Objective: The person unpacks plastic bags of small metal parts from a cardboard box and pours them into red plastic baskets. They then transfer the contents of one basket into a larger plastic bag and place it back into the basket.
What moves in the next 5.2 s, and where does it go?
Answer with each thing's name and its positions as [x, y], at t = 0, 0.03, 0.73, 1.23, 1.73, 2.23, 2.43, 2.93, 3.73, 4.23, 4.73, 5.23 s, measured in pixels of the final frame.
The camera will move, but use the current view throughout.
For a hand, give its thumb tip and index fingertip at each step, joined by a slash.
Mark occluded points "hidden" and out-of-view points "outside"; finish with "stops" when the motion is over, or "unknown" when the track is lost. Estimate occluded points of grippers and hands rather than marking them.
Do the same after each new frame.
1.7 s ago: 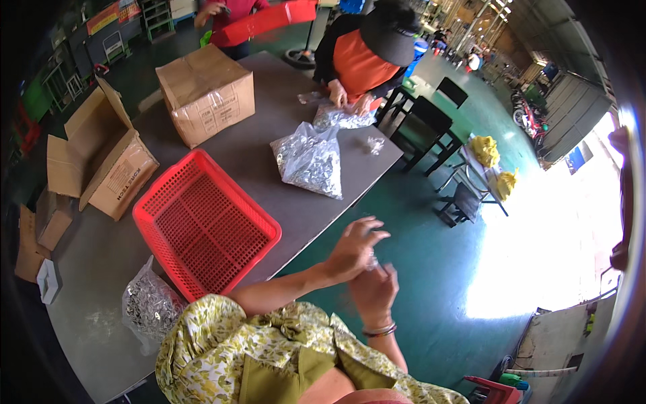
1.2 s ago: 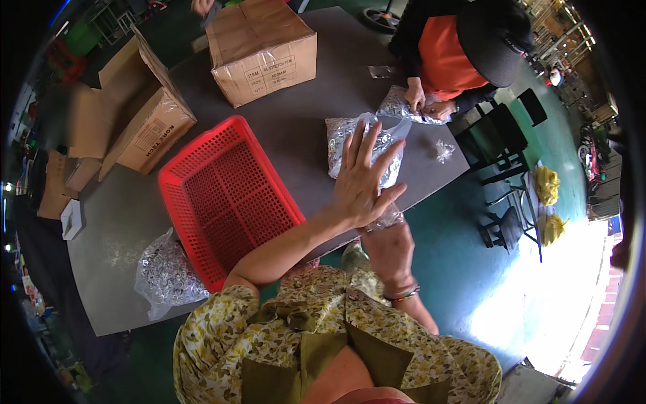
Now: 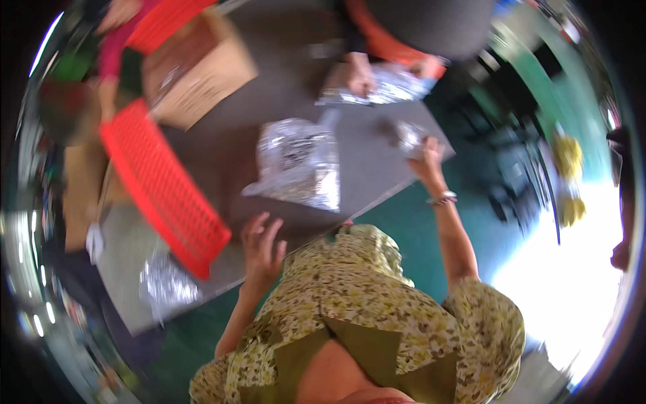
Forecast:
red plastic basket: [165, 190] [165, 190] [165, 190] [165, 190] [135, 78] [215, 202] [233, 220] [250, 181] stops
clear plastic bag of metal parts: [168, 283] [168, 283] [168, 283] [168, 283] [168, 283] [168, 283] [168, 283] [168, 283] [168, 269] [178, 268] [147, 270] [230, 223]
small crumpled plastic scrap: [412, 141] [414, 138] [416, 124] stops
left hand: [280, 241]/[279, 221] [280, 249]/[279, 231] [253, 305]/[250, 300] [124, 159]/[133, 157] [147, 129]/[147, 123] [199, 283]/[194, 275] [228, 285]/[223, 274] [202, 281]/[203, 284] [180, 287]/[183, 285] [168, 288]/[173, 284] [133, 279]/[144, 290] [203, 210]/[206, 229]
right hand: [403, 125]/[415, 110] [406, 125]/[418, 109] [423, 118]/[428, 114] [454, 117]/[447, 115] [475, 271]/[471, 265] [339, 216]/[342, 194] [297, 237]/[298, 209] [277, 209]/[277, 188] [183, 247]/[182, 241] [183, 248]/[189, 255] [180, 242]/[190, 251] [269, 179]/[267, 179]

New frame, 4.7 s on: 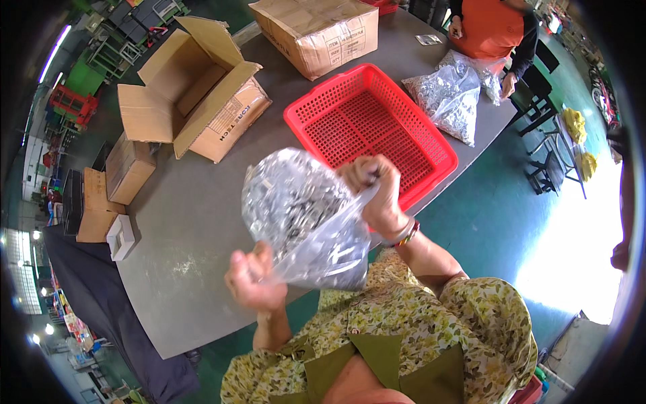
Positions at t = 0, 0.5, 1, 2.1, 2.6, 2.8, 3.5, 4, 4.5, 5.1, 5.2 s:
clear plastic bag of metal parts: [305, 217] [413, 145] [400, 138] [395, 151] [389, 148] [384, 146] [380, 125] [387, 126] [416, 114] [230, 200] [247, 213]
left hand: [242, 255]/[258, 279] [370, 141]/[378, 163] [345, 129]/[355, 136] [357, 197]/[358, 194] [346, 187]/[350, 183] [339, 153]/[347, 157] [312, 96]/[316, 116] [315, 90]/[313, 106] [426, 124]/[402, 103] [251, 218]/[247, 221] [266, 217]/[260, 221]
right hand: [364, 168]/[373, 184] [404, 131]/[404, 130] [424, 181]/[421, 161] [437, 175]/[432, 170] [433, 197]/[425, 168] [426, 194]/[417, 175] [437, 136]/[434, 132] [432, 103]/[431, 105] [422, 77]/[421, 89] [458, 112]/[460, 84] [472, 123]/[475, 93]

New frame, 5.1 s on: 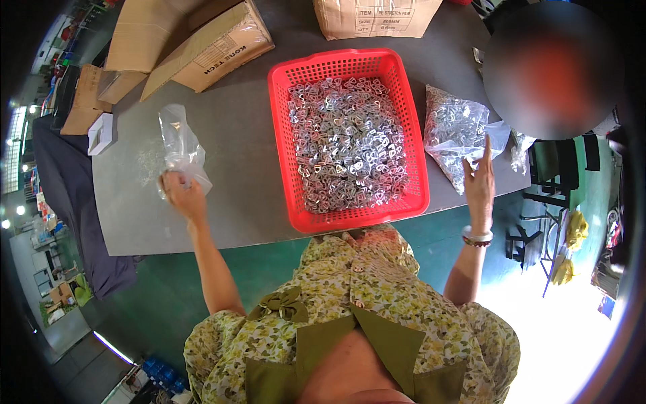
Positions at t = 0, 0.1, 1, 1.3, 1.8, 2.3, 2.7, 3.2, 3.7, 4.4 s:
clear plastic bag of metal parts: [182, 151] [202, 160] [219, 178] stops
clear plastic bag of metal parts: [459, 133] [459, 133] [466, 137] [456, 139] [464, 134] [499, 170] [363, 216] [355, 212] [358, 192] [358, 182]
left hand: [194, 176]/[188, 180] [217, 171]/[210, 174] [446, 121]/[454, 92] [447, 119]/[462, 116] [464, 88]/[464, 108] [492, 116]/[484, 113] [297, 159]/[312, 175] [282, 166]/[298, 169] [305, 172]/[310, 177] [322, 179]/[300, 177]
right hand: [462, 165]/[484, 138] [472, 180]/[496, 154] [467, 181]/[494, 166] [460, 174]/[481, 157] [494, 173]/[486, 175] [567, 203]/[558, 191] [444, 228]/[441, 242] [420, 186]/[412, 185] [403, 188]/[406, 167] [396, 193]/[408, 174]

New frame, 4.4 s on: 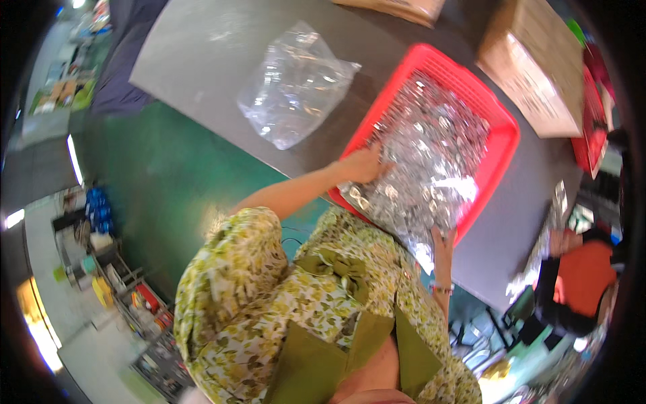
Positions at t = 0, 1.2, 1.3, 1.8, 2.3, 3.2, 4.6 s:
clear plastic bag of metal parts: [412, 192] [422, 183] [421, 183] [420, 183] [417, 186] [432, 168] [442, 180]
left hand: [391, 165]/[371, 146] [365, 222]/[379, 171] [366, 218]/[377, 171] [395, 153]/[396, 145] [346, 189]/[349, 152] [370, 120]/[375, 118] [426, 107]/[425, 113]
right hand: [434, 228]/[449, 220] [434, 243]/[448, 225] [434, 238]/[449, 223] [440, 226]/[460, 214] [424, 249]/[453, 233] [496, 218]/[497, 208] [517, 221]/[516, 223]

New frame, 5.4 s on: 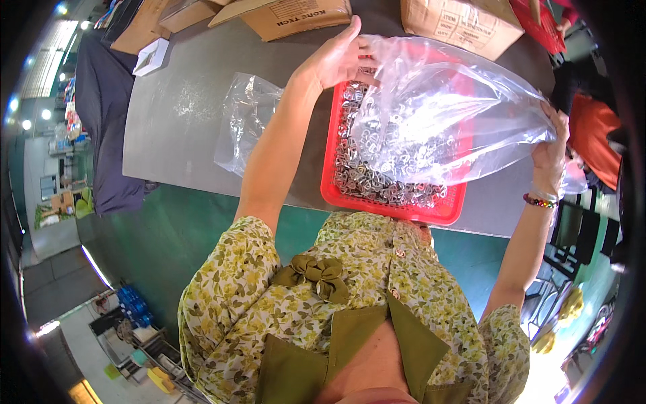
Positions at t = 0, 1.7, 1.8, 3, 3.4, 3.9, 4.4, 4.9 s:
clear plastic bag of metal parts: [247, 121] [247, 121] [247, 121] [245, 125] outside [375, 135] [366, 129] [474, 153]
clear plastic bag of metal parts: [444, 111] [331, 128] [325, 131] [395, 149] [390, 144] [383, 139] [360, 137] [441, 119]
left hand: [364, 27]/[385, 44] [168, 36]/[186, 36] [162, 34]/[181, 36] [207, 140]/[214, 136] [239, 116]/[219, 85] [322, 176]/[325, 170] [311, 201]/[313, 186] [376, 100]/[388, 85]
right hand: [547, 116]/[541, 103] [522, 233]/[530, 201] [521, 241]/[531, 205] [474, 171]/[468, 174] [454, 171]/[451, 169] [425, 175]/[394, 166] [380, 186]/[364, 178] [487, 199]/[468, 186]

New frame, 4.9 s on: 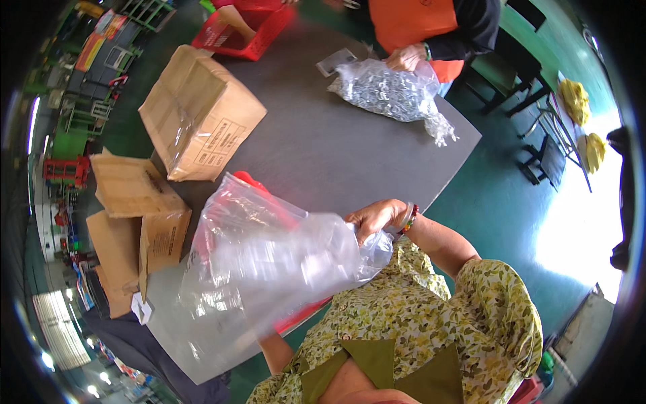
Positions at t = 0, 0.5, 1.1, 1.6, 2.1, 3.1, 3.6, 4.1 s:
clear plastic bag of metal parts: [298, 258] [329, 199] [311, 162] [285, 132] [296, 141] stops
clear plastic bag of metal parts: [262, 265] [324, 198] [310, 164] [288, 136] [299, 146] stops
left hand: [235, 290]/[236, 264] [334, 225]/[324, 205] [278, 192]/[271, 184] [313, 175]/[313, 159] [318, 204]/[313, 189] [351, 277]/[348, 260] [339, 257]/[339, 248] [380, 112]/[350, 97]
right hand: [353, 252]/[339, 252] [366, 222]/[359, 216] [364, 182]/[355, 170] [326, 157]/[333, 148] [360, 190]/[358, 167] [589, 335]/[584, 305] [591, 330]/[588, 317] unknown

